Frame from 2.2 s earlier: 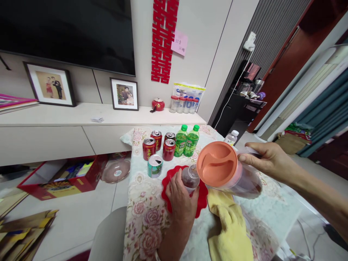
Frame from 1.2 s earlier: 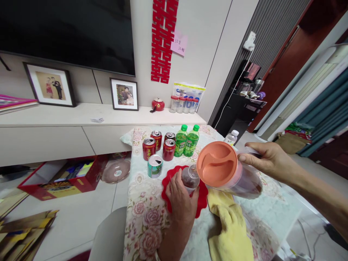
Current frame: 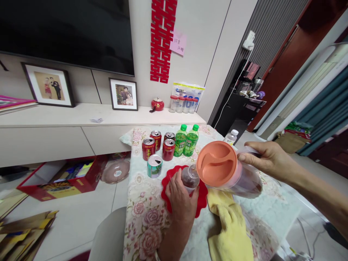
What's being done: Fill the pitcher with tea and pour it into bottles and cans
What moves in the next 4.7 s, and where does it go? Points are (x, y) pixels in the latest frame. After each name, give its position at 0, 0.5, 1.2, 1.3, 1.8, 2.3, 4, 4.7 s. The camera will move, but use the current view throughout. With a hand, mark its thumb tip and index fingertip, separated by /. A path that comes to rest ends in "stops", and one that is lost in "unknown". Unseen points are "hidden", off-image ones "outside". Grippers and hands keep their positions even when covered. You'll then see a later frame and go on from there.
clear pitcher with orange lid: (228, 170) (228, 169) (228, 169) (228, 169) (228, 170) (228, 169) (225, 170) (233, 161)
right hand: (236, 157)/(257, 162) (235, 159)/(256, 165) (234, 156)/(257, 163) (234, 156)/(256, 162) (235, 155)/(254, 163) (236, 155)/(257, 162) (237, 159)/(253, 167) (258, 148)/(261, 161)

